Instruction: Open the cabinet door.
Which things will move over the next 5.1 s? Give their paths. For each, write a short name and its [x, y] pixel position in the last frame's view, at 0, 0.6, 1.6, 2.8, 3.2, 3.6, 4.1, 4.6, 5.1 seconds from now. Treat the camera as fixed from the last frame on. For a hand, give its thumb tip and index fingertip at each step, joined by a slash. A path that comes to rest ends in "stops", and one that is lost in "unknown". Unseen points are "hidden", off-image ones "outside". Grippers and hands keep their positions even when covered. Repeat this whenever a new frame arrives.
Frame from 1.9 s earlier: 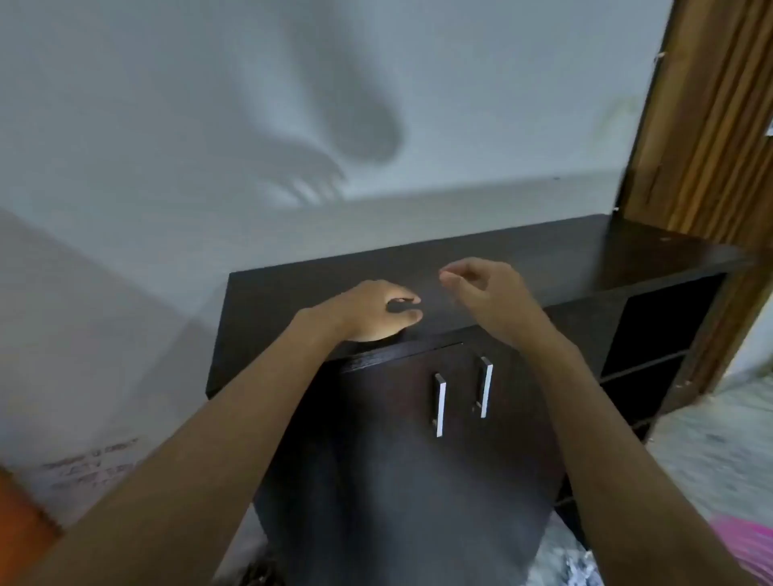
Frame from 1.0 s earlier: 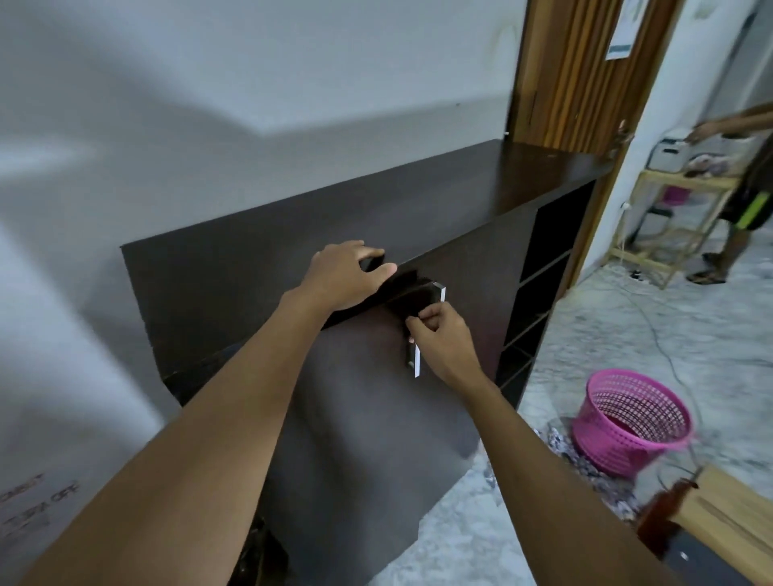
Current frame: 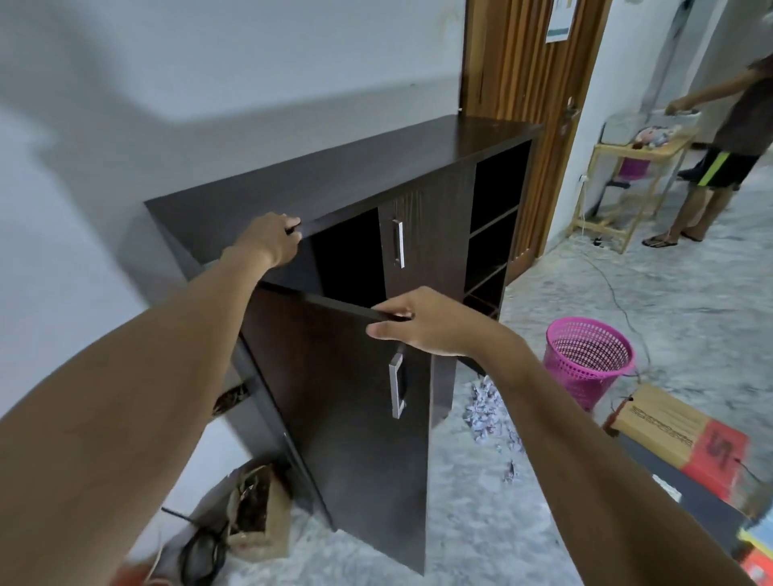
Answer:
dark cabinet door with silver handle: [356, 423] [307, 472] hidden hidden hidden hidden hidden hidden hidden
dark cabinet door with silver handle: [432, 272] [432, 272] [432, 272] [441, 307] [463, 306] [491, 302] [514, 291] stops
left hand: [297, 230]/[294, 217] [269, 247]/[269, 227] [376, 202]/[375, 185] [384, 191]/[383, 181] [384, 191]/[386, 182] [417, 183]/[415, 174] [445, 173]/[443, 168] [448, 179]/[444, 161] [494, 228]/[488, 216]
right hand: [369, 329]/[367, 326] [264, 394]/[253, 337] [400, 239]/[418, 229] [423, 237]/[445, 244] [476, 239]/[481, 242] [543, 212]/[535, 206] [565, 189]/[563, 179] [561, 196]/[570, 182] [565, 240]/[580, 230]

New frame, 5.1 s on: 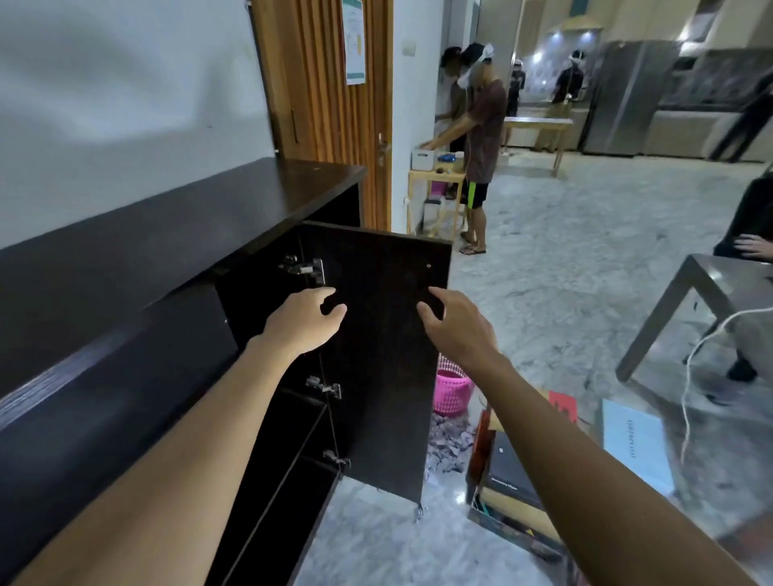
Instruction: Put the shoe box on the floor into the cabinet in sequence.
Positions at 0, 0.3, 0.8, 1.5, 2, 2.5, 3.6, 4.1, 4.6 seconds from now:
black Onitsuka Tiger shoe box: [517, 471] [517, 471] [517, 471] [534, 472] [526, 473] [525, 477] [426, 539] [346, 567] outside
left hand: [344, 303]/[333, 286] [455, 378]/[450, 367] [567, 418]/[558, 412] [513, 463]/[495, 450] [488, 463]/[485, 467] [486, 473]/[490, 481] [382, 571]/[390, 577] outside outside
right hand: [421, 302]/[432, 285] [504, 383]/[508, 365] [605, 434]/[600, 421] [581, 494]/[589, 494] [588, 501]/[583, 501] [582, 509]/[575, 502] [489, 539]/[482, 535] [392, 532]/[386, 527] [324, 539]/[320, 539]

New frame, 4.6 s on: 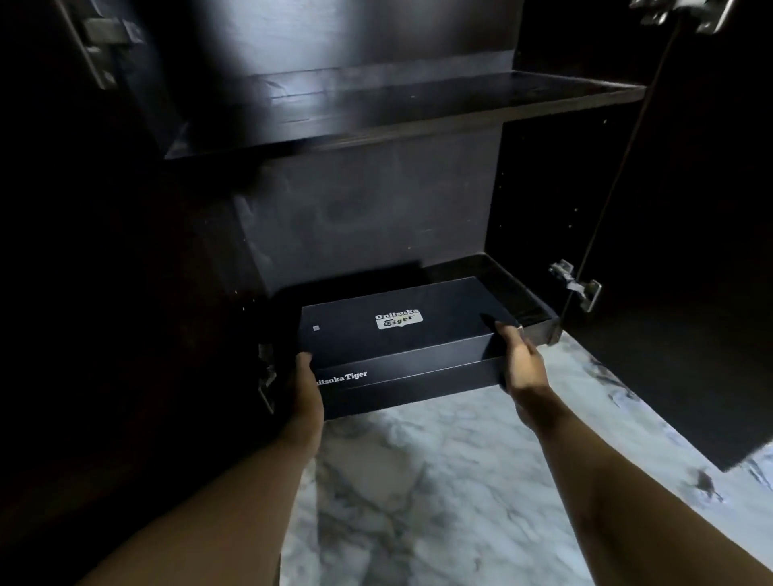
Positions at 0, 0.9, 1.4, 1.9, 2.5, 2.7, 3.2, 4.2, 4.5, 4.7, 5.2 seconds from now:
black Onitsuka Tiger shoe box: [405, 338] [372, 326] [349, 292] [343, 284] [335, 298] stops
left hand: [306, 349]/[315, 352] [340, 376]/[325, 353] [297, 324]/[302, 308] [292, 315]/[292, 290] [480, 315]/[481, 315] [586, 357]/[589, 368] outside outside outside outside [653, 373]/[630, 376]
right hand: [494, 322]/[487, 324] [409, 345]/[446, 319] [369, 324]/[391, 290] [362, 316]/[378, 285] [525, 334]/[528, 319] [659, 382]/[661, 362] outside outside outside outside outside

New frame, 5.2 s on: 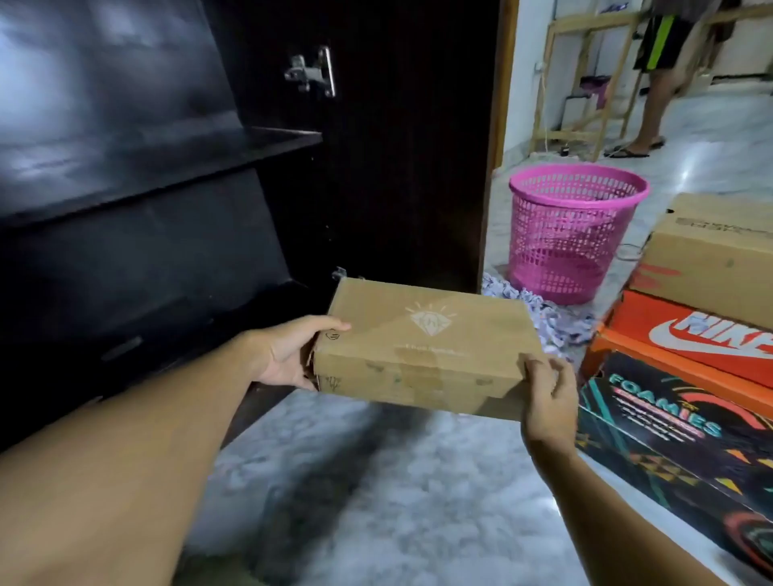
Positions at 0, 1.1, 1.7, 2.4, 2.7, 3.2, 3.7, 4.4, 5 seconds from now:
tan shoe box with diamond logo: [425, 344] [129, 349] [83, 340] [55, 324] [54, 319] [12, 336] stops
black patterned Foamies shoe box: [682, 441] [682, 441] [682, 441] [682, 441] [682, 441] [682, 441] [682, 441] [692, 436] [651, 467]
left hand: [353, 329]/[356, 337] [61, 376]/[80, 386] [3, 381]/outside [24, 382]/[42, 347] [35, 388]/[41, 339] [172, 346]/[183, 342] [395, 322]/[405, 324] [622, 398]/[603, 378] [574, 413]/[555, 434]
right hand: [531, 356]/[528, 356] [219, 337]/[252, 311] [186, 333]/[216, 305] [130, 354]/[142, 311] [136, 356]/[144, 313] [217, 321]/[227, 306] [438, 334]/[438, 318] [739, 477]/outside outside/[744, 529]

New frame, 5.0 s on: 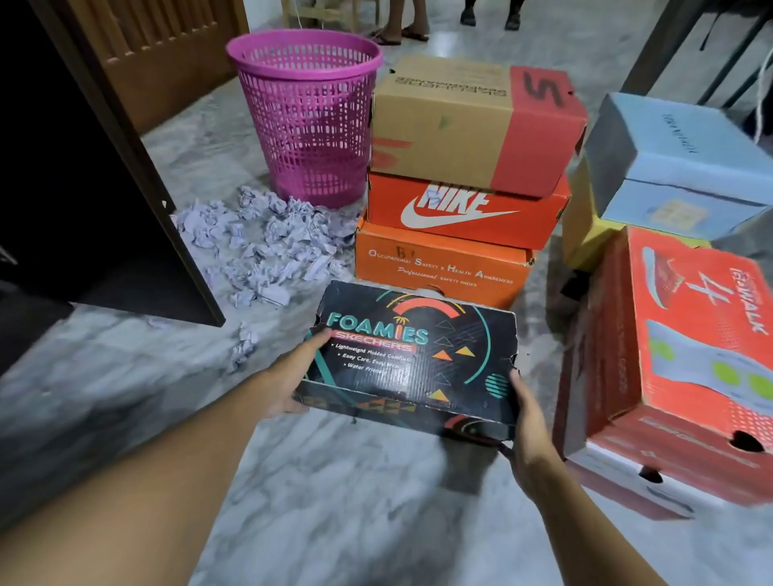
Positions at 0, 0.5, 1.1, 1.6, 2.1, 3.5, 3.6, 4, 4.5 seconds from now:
black patterned Foamies shoe box: [411, 356] [291, 369] outside outside outside outside stops
right hand: [505, 374]/[484, 374] [416, 355]/[407, 354] [20, 300]/[27, 332] outside outside outside outside [59, 247]/[89, 220] [589, 314]/[578, 292]

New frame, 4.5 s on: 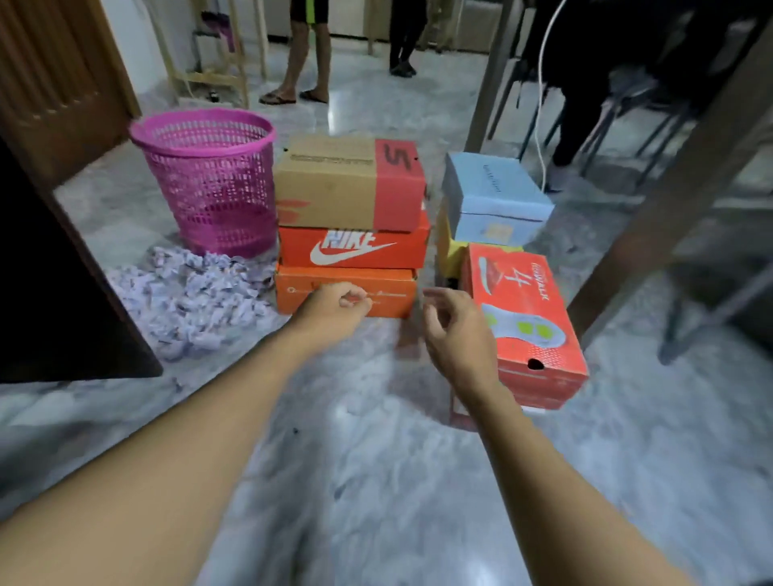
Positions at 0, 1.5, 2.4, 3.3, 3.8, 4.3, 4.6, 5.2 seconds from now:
red GoWalk 4 shoe box: [522, 317] [349, 370] outside outside outside outside outside outside
left hand: [369, 296]/[371, 295] [335, 414]/[331, 422] outside outside outside outside outside [287, 319]/[286, 324]
right hand: [427, 304]/[423, 292] [394, 364]/[379, 356] outside outside outside outside outside [344, 335]/[348, 316]

